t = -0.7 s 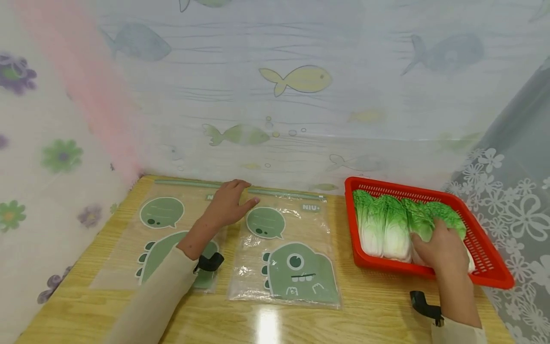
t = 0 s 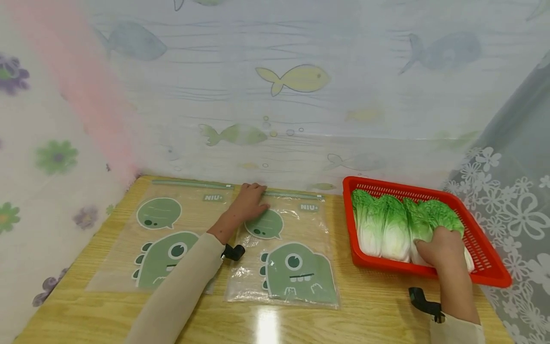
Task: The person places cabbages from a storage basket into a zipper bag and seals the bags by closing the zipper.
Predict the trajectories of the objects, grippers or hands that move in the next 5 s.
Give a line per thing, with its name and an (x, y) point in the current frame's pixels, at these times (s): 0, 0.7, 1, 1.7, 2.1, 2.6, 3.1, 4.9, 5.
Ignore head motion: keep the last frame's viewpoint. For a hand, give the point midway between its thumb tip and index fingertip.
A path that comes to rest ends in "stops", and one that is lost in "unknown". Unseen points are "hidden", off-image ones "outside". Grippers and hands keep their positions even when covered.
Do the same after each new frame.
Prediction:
clear zipper bag with green monster print: (284, 247) (281, 252) (284, 254) (285, 254) (287, 250) (286, 255) (275, 255) (273, 252) (273, 248)
green and white cabbage: (420, 229) (422, 230) (422, 229) (426, 226) (429, 222) (428, 208) (426, 187) (320, 207) (341, 207)
left hand: (264, 195) (264, 198) (264, 197) (272, 197) (262, 181) (271, 187) (282, 198) (292, 198) (292, 197)
right hand: (424, 241) (428, 235) (428, 233) (436, 226) (437, 224) unknown

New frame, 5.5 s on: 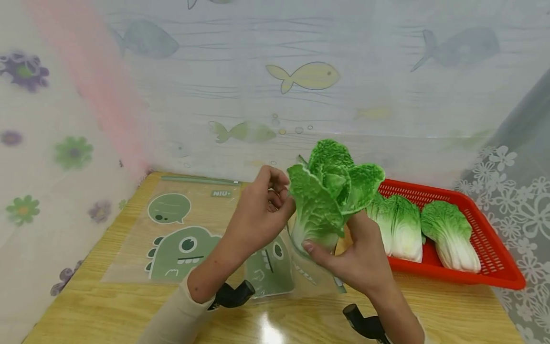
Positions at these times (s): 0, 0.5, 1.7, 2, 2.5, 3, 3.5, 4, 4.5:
clear zipper bag with green monster print: (282, 248) (279, 244) (273, 232) (267, 228) (279, 235) (268, 236) (278, 239) stops
green and white cabbage: (325, 196) (309, 206) (310, 209) (314, 216) (307, 220) (299, 228) (303, 233) (302, 232) (299, 231)
green and white cabbage: (406, 229) (406, 229) (406, 229) (406, 229) (406, 229) (406, 229) (406, 227) (414, 227) (425, 215)
left hand: (287, 192) (272, 186) (291, 185) (303, 197) (297, 191) (280, 180) (286, 187) stops
right hand: (309, 219) (306, 226) (305, 216) (309, 216) (309, 219) (383, 202) (410, 232) (417, 237) (434, 228)

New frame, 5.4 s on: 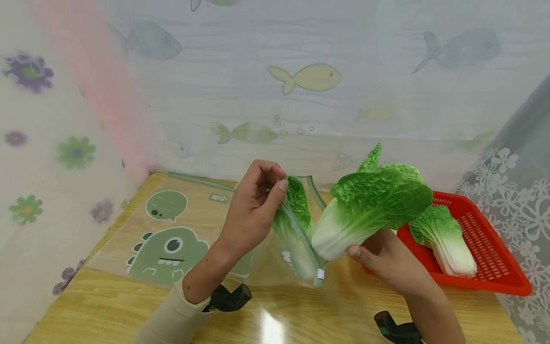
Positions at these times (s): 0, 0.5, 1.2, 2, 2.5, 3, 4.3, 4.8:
clear zipper bag with green monster print: (277, 237) (294, 229) (311, 222) (302, 229) (280, 248) (279, 254) (279, 245) (284, 242)
green and white cabbage: (295, 226) (300, 212) (319, 208) (311, 224) (282, 254) (292, 268) hidden hidden
green and white cabbage: (368, 207) (377, 203) (428, 200) (391, 195) (322, 210) (307, 225) (306, 225) (313, 219)
left hand: (282, 181) (281, 186) (288, 188) (293, 202) (283, 194) (265, 202) (288, 188) (295, 194)
right hand: (341, 238) (338, 223) (370, 204) (346, 210) (324, 234) (312, 248) (311, 232) (316, 217)

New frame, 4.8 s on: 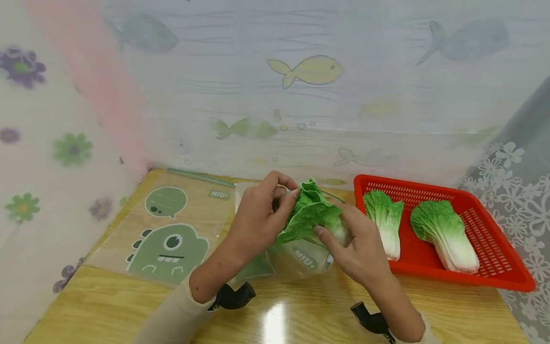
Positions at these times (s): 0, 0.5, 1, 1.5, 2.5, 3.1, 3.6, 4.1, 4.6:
clear zipper bag with green monster print: (284, 241) (293, 235) (294, 235) (286, 238) (299, 233) (302, 216) (297, 217) (294, 237) (288, 248)
green and white cabbage: hidden hidden hidden hidden (314, 238) (319, 235) (313, 238) (306, 253) (304, 261)
green and white cabbage: (313, 218) (317, 226) (313, 224) (307, 229) (289, 217) (294, 215) (286, 214) (283, 234) hidden
left hand: (295, 193) (305, 204) (300, 196) (299, 199) (256, 182) (242, 174) (232, 159) (300, 182) (326, 211)
right hand: (316, 215) (314, 219) (313, 219) (297, 225) (347, 215) unknown

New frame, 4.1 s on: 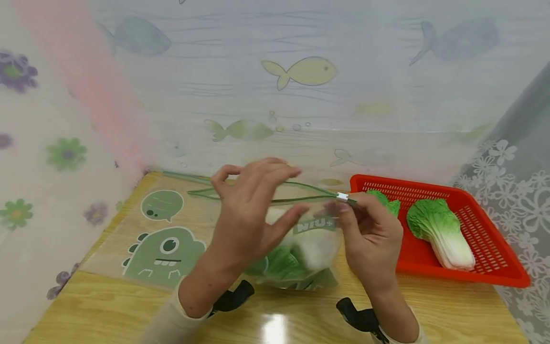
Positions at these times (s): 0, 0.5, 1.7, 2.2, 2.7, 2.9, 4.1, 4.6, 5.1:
clear zipper bag with green monster print: (290, 237) (285, 248) (305, 234) (304, 232) (312, 218) (308, 225) (290, 244) (291, 239) (292, 236)
green and white cabbage: (302, 253) (300, 261) (330, 249) (329, 250) (331, 242) (325, 243) (302, 248) (303, 245) (305, 242)
green and white cabbage: (279, 234) hidden (295, 230) (296, 227) (301, 213) (296, 216) (282, 224) (284, 220) (283, 219)
left hand: (296, 182) (322, 210) (250, 187) (226, 174) (281, 221) (286, 229) (262, 221) (267, 213) (267, 210)
right hand: (334, 204) (317, 214) (382, 193) (384, 191) (380, 185) (366, 187) (318, 223) (325, 221) (322, 222)

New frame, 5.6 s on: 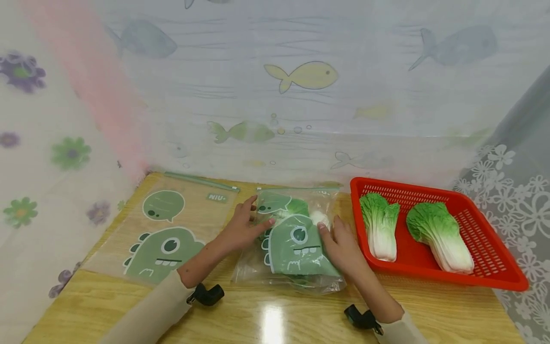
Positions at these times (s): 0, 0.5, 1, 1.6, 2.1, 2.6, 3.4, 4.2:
clear zipper bag with green monster print: (161, 227) (162, 230) (163, 229) (160, 231) (162, 233) (177, 242) (239, 249) (262, 241)
green and white cabbage: (380, 226) (380, 226) (380, 226) (381, 226) (382, 223) (396, 201) (353, 186) (331, 182)
left hand: (262, 206) (227, 191) (210, 181) (208, 185) (199, 182) (207, 187) (263, 203) (273, 196)
right hand: (324, 220) (343, 212) (383, 211) (382, 230) (383, 234) (399, 206) (343, 199) (307, 200)

